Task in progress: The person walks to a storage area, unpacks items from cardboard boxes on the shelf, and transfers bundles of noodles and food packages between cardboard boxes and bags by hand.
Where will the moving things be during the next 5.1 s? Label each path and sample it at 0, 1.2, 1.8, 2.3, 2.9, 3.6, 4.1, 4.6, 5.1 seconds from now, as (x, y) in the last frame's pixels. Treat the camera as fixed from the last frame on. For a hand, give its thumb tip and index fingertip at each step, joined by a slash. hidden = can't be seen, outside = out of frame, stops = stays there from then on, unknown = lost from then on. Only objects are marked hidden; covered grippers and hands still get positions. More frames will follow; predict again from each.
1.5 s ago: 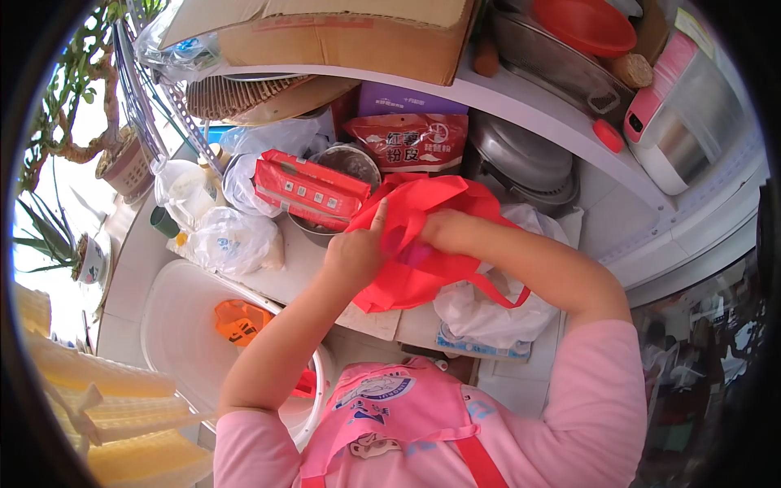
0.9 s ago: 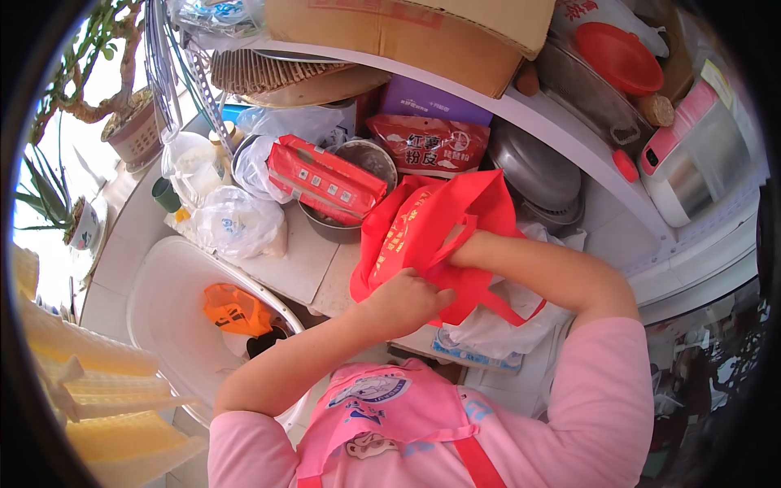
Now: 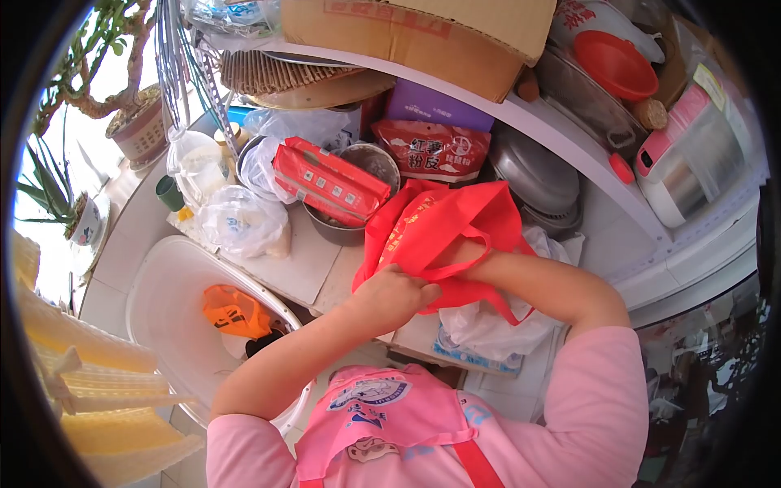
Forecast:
pink-wrapped noodle bundle: hidden hidden (451, 243) (494, 287) (489, 302) hidden outside outside hidden
left hand: (414, 305)/(425, 295) (403, 313)/(405, 308) (382, 305)/(387, 293) (415, 300)/(421, 289) (444, 249)/(502, 215) outside outside outside (450, 248)/(470, 244)
right hand: (423, 262)/(408, 245) (414, 242)/(403, 231) (449, 253)/(442, 250) (494, 318)/(486, 309) (557, 345)/(540, 321) unknown

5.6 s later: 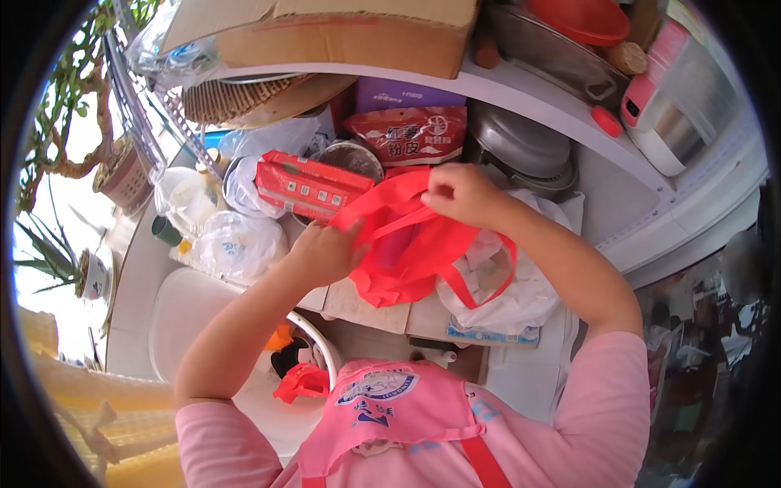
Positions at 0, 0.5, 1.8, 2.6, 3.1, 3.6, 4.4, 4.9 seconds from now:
red fabric tote bag: (409, 238) (396, 239) (404, 228) (414, 238) (403, 258) stops
pink-wrapped noodle bundle: hidden hidden hidden (422, 258) (464, 321) (528, 335) hidden outside
left hand: (362, 251)/(356, 220) (351, 241)/(318, 212) (408, 301)/(410, 279) (385, 279)/(393, 291) (453, 308)/(483, 307) (550, 354)/(553, 303) outside outside
right hand: (433, 201)/(442, 197) (396, 229)/(396, 227) (373, 246)/(361, 237) (414, 263)/(403, 259) (474, 374)/(463, 369) (627, 419)/(687, 356) unknown

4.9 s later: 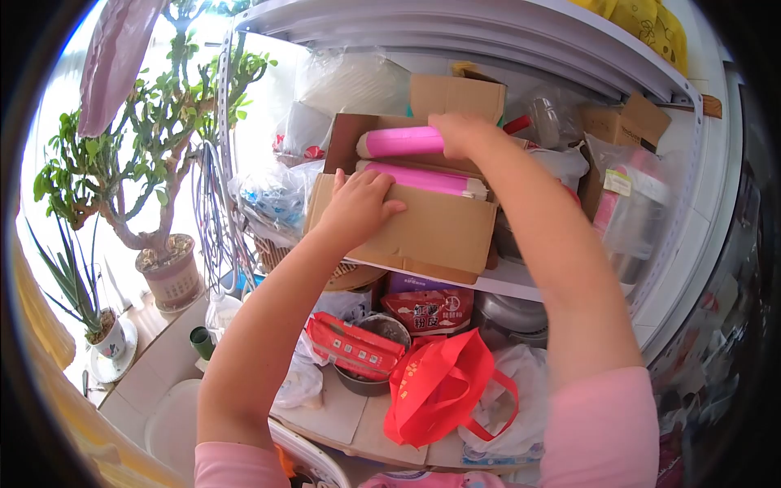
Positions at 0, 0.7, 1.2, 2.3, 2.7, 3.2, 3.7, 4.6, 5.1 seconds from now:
pink-wrapped noodle bundle: hidden hidden hidden (443, 376) (433, 381) (457, 414) (520, 369) (419, 160) (414, 167)
left hand: (400, 205)/(387, 181) (408, 229)/(406, 203) (423, 392)/(423, 387) (415, 414)/(418, 405) (410, 417)/(410, 415) (444, 404)/(459, 408) (533, 373)/(526, 358) (385, 201)/(381, 180) (383, 200)/(380, 179)
right hand: (453, 149)/(443, 136) (469, 218)/(472, 211) (457, 380)/(456, 380) (441, 390)/(431, 390) (429, 377)/(423, 375) (468, 427)/(457, 423) (569, 405)/(573, 348) (454, 176)/(431, 146) (439, 165)/(444, 158)

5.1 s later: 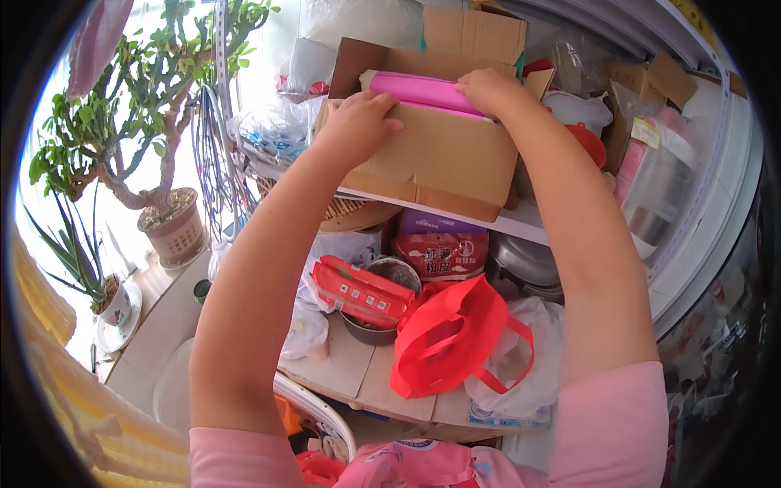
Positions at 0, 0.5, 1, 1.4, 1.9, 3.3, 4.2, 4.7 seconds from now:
pink-wrapped noodle bundle: hidden hidden hidden (452, 328) (449, 344) (453, 345) (484, 390) (454, 360)
left hand: (394, 123)/(391, 101) (466, 307)/(476, 297) (421, 337)/(422, 328) (426, 340)/(428, 327) (436, 374)/(436, 372) (423, 374)/(429, 369) (479, 368)/(495, 378) (450, 332)/(460, 332)
right hand: (457, 91)/(462, 87) (502, 258)/(508, 257) (442, 338)/(439, 339) (443, 355)/(436, 354) (431, 345)/(423, 339) (451, 351)/(445, 349) (493, 425)/(483, 417) (514, 394)/(508, 369)

